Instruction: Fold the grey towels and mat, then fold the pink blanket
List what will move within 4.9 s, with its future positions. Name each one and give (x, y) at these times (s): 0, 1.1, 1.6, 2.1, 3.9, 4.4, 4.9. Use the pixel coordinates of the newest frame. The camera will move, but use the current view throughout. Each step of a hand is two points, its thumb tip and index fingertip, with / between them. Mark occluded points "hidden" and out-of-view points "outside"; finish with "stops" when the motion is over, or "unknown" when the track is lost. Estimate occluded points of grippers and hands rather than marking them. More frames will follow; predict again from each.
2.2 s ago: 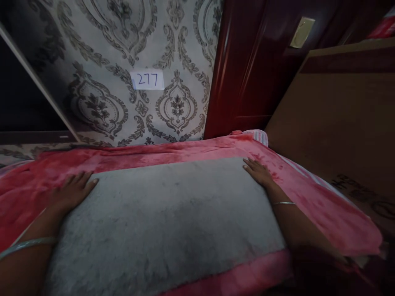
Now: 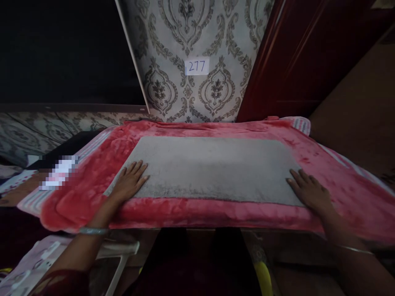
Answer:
grey towel: (211, 166) (210, 168) (206, 169) (208, 168) (199, 161) (203, 179) (204, 178)
left hand: (146, 176)/(147, 164) (114, 193)/(123, 181) (112, 186)/(116, 175) (118, 187)/(121, 178) unknown

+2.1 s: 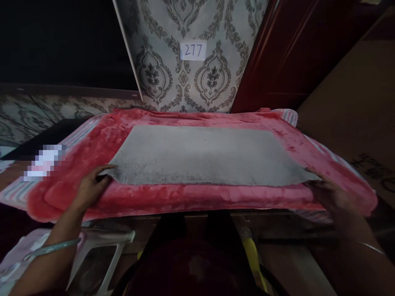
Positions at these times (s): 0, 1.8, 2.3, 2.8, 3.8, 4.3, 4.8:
grey towel: (205, 155) (195, 149) (198, 165) (199, 164) (199, 165) (200, 163) (201, 160)
right hand: (314, 180)/(305, 166) (371, 74)/(363, 76) (265, 136)/(268, 137) (268, 135)/(272, 137) (243, 138)/(242, 136) (244, 136)/(242, 134) (216, 142)/(214, 136)

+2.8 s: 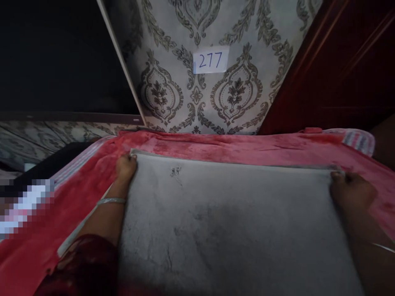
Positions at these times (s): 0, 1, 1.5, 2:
left hand: (134, 156)/(133, 158) (136, 155)/(137, 155) (140, 154)/(140, 150) (213, 194)/(218, 177)
right hand: (331, 173)/(336, 175) (285, 173)/(281, 169) (289, 172)/(282, 167) (245, 183)/(239, 170)

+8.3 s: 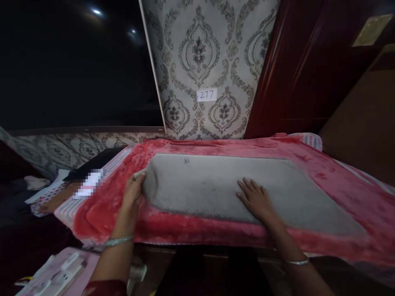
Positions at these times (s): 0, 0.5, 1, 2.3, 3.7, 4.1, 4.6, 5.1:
grey towel: (225, 187) (241, 184) (241, 186) (245, 188) (253, 188) (254, 188) (252, 191) (250, 193)
left hand: (147, 172)/(145, 173) (225, 204)/(230, 202) (218, 200)/(228, 193) (240, 210)/(246, 206) (192, 213)/(196, 192) (182, 211)/(190, 190) (188, 212)/(185, 188) (192, 206)/(186, 189)
right hand: (238, 193)/(237, 182) (238, 192)/(237, 181) (224, 167)/(223, 173) (232, 166)/(229, 158) (236, 173)/(234, 166) (237, 174)/(234, 166) (225, 165)/(220, 159) (213, 162)/(211, 155)

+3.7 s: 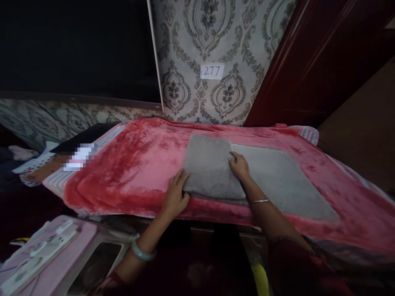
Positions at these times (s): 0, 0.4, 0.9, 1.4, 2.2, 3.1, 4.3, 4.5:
grey towel: (244, 175) (245, 174) (241, 175) (236, 173) (225, 165) (191, 164) (195, 164) (195, 164)
left hand: (183, 193)/(189, 174) (174, 191)/(183, 172) (179, 192)/(178, 169) (184, 187)/(179, 170) (183, 181)/(188, 164) (175, 188)/(179, 176) (178, 183)/(183, 184) (178, 182)/(184, 183)
right hand: (230, 159)/(229, 152) (231, 160)/(229, 152) (220, 151)/(217, 144) (209, 147)/(208, 139) (217, 130)/(218, 127) (196, 142)/(196, 140) (191, 140)/(193, 140) (192, 138)/(194, 136)

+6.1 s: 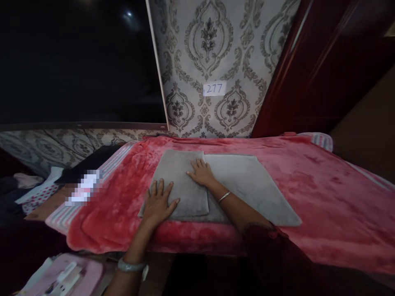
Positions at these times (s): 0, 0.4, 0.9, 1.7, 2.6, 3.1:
grey towel: (211, 186) (211, 186) (211, 186) (209, 183) (199, 186) (190, 188)
left hand: (176, 200)/(171, 184) (186, 202)/(184, 188) (206, 217)/(209, 204) (204, 218)/(214, 208) (184, 192)/(188, 184) (178, 173)/(174, 167)
right hand: (187, 172)/(191, 162) (209, 186)/(208, 174) (215, 190)/(212, 179) (281, 202)/(285, 192) unknown

